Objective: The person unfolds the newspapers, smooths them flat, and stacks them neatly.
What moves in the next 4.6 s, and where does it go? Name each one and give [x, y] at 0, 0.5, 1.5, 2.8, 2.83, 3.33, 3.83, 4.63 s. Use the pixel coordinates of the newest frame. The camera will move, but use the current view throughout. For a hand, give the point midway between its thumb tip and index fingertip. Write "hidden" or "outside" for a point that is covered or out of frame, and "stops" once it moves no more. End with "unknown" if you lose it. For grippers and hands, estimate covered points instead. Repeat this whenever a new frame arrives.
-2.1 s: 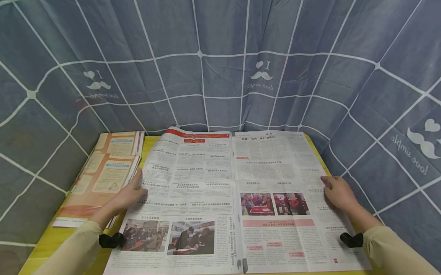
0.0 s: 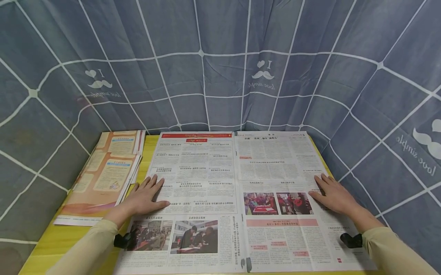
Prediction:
newspaper with red masthead and orange back page: [99, 187] [99, 187] [99, 187] [105, 188] [105, 188] [105, 188] [106, 188] [111, 167]
left hand: [164, 191] [163, 191] [116, 180] [79, 187] [79, 187] [77, 191] [73, 188] [85, 157]
right hand: [311, 185] [311, 185] [257, 176] [174, 197] [173, 197] [159, 200] [159, 201] [166, 192]

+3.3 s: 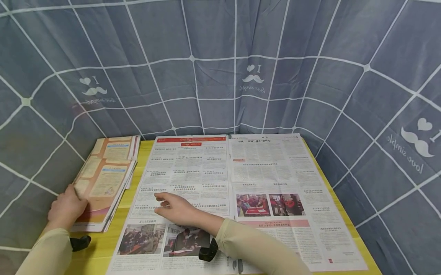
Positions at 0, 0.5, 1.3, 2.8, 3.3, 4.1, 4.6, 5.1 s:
newspaper with red masthead and orange back page: [99, 192] [100, 192] [103, 171] [212, 166] [227, 171] [230, 177] stops
left hand: [72, 195] [67, 192] [79, 161] [187, 163] [203, 169] [209, 173] [208, 176] [210, 185]
right hand: [151, 202] [151, 204] [158, 195] [234, 161] [248, 168] [249, 172] stops

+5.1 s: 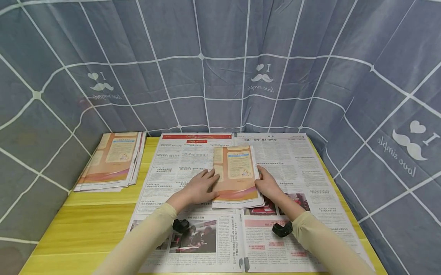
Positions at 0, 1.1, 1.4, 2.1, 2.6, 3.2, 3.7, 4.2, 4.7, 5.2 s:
newspaper with red masthead and orange back page: [236, 176] [235, 177] [235, 177] [233, 175] [231, 172] [226, 172] [219, 172] [214, 173] stops
right hand: [256, 173] [254, 178] [254, 178] [247, 178] [237, 183] [216, 172] [196, 179] [225, 176] [255, 166] [260, 167]

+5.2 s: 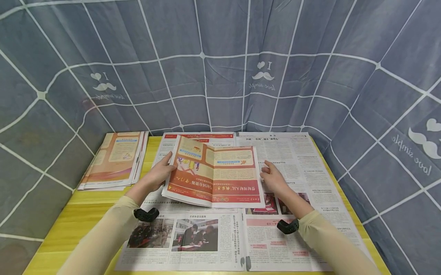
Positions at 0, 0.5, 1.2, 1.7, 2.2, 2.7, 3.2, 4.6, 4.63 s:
newspaper with red masthead and orange back page: [213, 175] [213, 175] [213, 175] [214, 175] [216, 175] [225, 176] [231, 183] stops
left hand: [170, 157] [168, 163] [167, 166] [167, 166] [170, 166] [178, 168] [183, 174] stops
right hand: [261, 166] [262, 167] [263, 166] [258, 168] [256, 169] [267, 168] [274, 175] [275, 178] [275, 178]

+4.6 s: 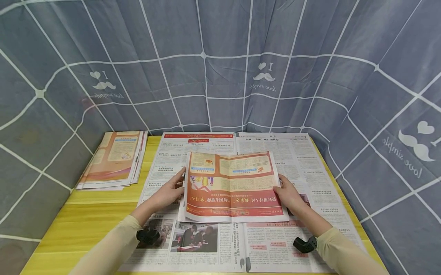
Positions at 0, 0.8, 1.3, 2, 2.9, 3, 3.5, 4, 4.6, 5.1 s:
newspaper with red masthead and orange back page: [231, 186] [232, 187] [232, 187] [233, 189] [234, 187] [234, 187] [233, 186] [234, 179] stops
left hand: [183, 177] [191, 193] [189, 193] [192, 185] [190, 176] [190, 175] [190, 177] [188, 157] [186, 143] [185, 140]
right hand: [275, 179] [271, 181] [269, 189] [273, 188] [270, 182] [270, 180] [269, 170] [271, 159] [271, 153] [271, 151]

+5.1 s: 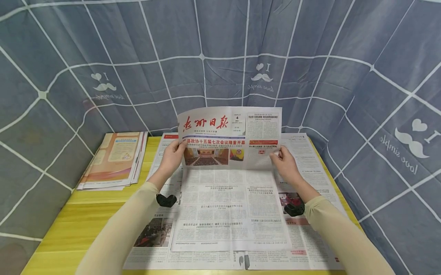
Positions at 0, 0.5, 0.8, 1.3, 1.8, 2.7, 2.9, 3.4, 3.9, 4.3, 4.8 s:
newspaper with red masthead and orange back page: [231, 179] [231, 185] [233, 187] [235, 190] stops
left hand: [185, 140] [187, 142] [187, 149] [188, 150] [189, 157] [189, 156] [189, 156] [221, 169] unknown
right hand: [269, 150] [273, 147] [274, 147] [272, 150] [271, 155] [270, 159] [270, 159] [271, 158] [276, 160] [276, 170] [275, 170]

